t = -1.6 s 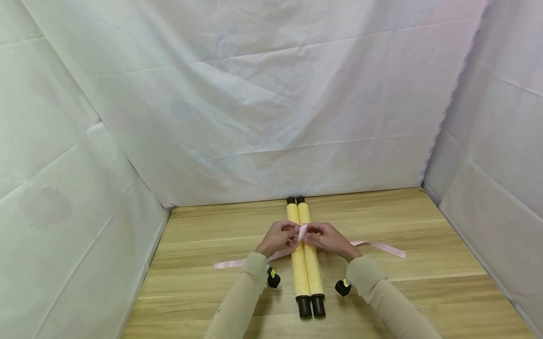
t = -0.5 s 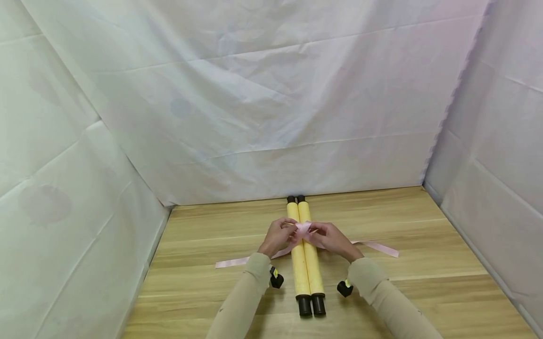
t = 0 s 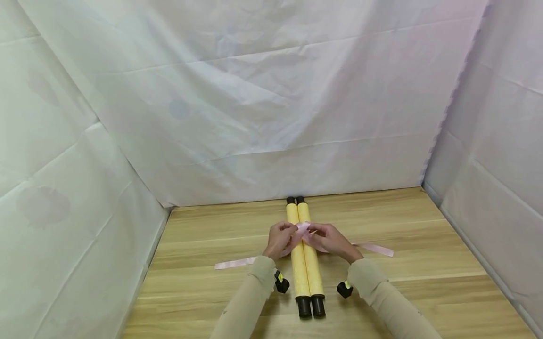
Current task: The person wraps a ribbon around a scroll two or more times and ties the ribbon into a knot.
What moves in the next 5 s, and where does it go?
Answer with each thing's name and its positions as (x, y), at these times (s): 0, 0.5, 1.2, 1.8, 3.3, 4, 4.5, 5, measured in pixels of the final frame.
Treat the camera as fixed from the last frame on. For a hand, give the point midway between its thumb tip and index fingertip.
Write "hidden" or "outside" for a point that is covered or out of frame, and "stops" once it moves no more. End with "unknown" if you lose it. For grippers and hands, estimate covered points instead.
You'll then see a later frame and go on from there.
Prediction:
pink ribbon: (303, 232) (304, 232) (305, 237) (306, 236) (304, 240) stops
left hand: (298, 229) (301, 232) (300, 249) (300, 246) (295, 245) (284, 238) (266, 230) (245, 235)
right hand: (305, 235) (306, 234) (307, 236) (313, 230) (316, 235) (332, 221) (353, 217) (379, 222)

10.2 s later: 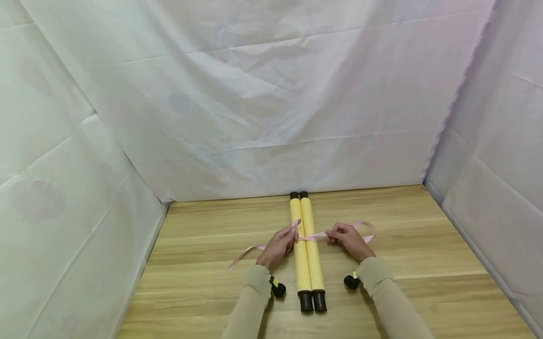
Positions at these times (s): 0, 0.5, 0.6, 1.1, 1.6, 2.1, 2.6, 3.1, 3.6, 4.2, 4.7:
pink ribbon: (306, 239) (305, 240) (305, 239) (306, 240) (306, 239) (305, 239) (304, 239) (303, 239) (304, 238) (298, 229) hidden
right hand: (330, 236) (331, 237) (331, 238) (351, 237) (353, 209) (312, 189) (295, 183) (291, 197) (302, 220) (296, 238) unknown

